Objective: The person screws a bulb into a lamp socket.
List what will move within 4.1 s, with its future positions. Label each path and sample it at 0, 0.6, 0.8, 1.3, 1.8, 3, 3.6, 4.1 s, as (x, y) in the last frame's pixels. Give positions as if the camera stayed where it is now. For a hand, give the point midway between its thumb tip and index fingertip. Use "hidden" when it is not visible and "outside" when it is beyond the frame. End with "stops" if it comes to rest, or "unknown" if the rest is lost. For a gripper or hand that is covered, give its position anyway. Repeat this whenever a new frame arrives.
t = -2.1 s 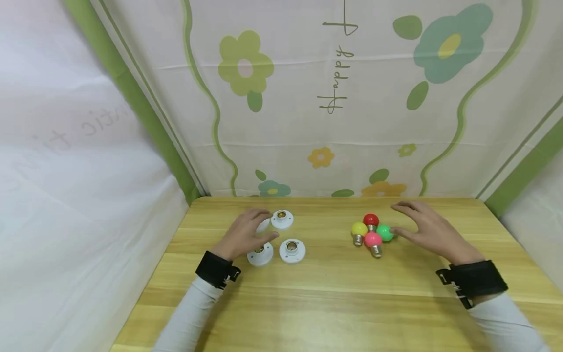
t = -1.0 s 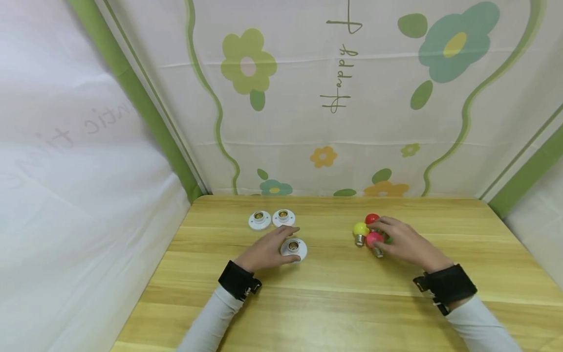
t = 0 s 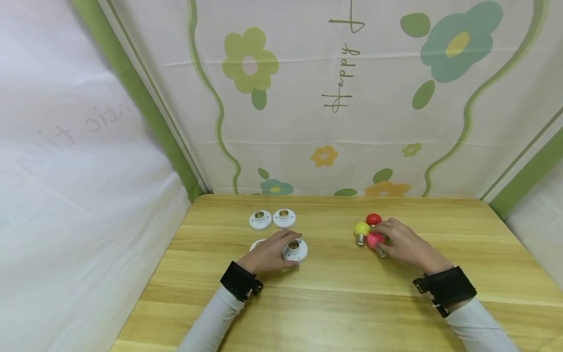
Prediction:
pink light bulb: (375, 241) (374, 241) (374, 241) (374, 240) (373, 237) (365, 230) (359, 228) (353, 227)
white lamp socket: (296, 249) (296, 249) (296, 249) (296, 249) (295, 247) (299, 246) (301, 246) (306, 245)

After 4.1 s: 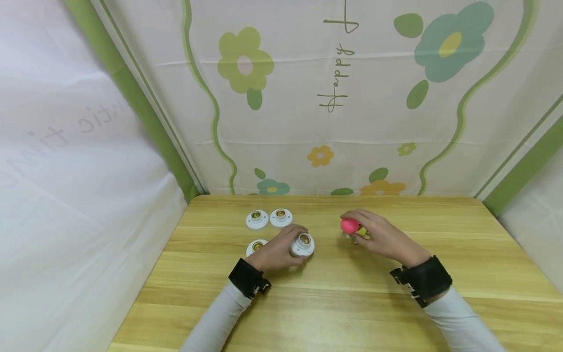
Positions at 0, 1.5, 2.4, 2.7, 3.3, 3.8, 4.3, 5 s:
pink light bulb: (349, 226) (331, 230) (326, 234) stops
white lamp socket: (303, 244) (312, 246) (319, 249) (320, 249) stops
left hand: (307, 249) (318, 249) (326, 250) (328, 249) (332, 247) stops
right hand: (349, 230) (331, 234) (327, 237) stops

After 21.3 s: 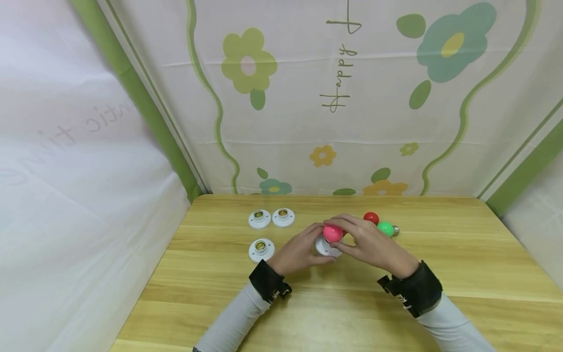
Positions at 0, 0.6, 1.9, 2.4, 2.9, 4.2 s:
pink light bulb: (333, 233) (336, 231) (353, 241) stops
white lamp socket: (329, 245) (331, 244) (350, 253) (352, 255) stops
left hand: (337, 246) (333, 243) (325, 248) (323, 249) (321, 248) (319, 246)
right hand: (330, 237) (332, 236) (350, 246) (353, 249) (353, 250) (357, 246)

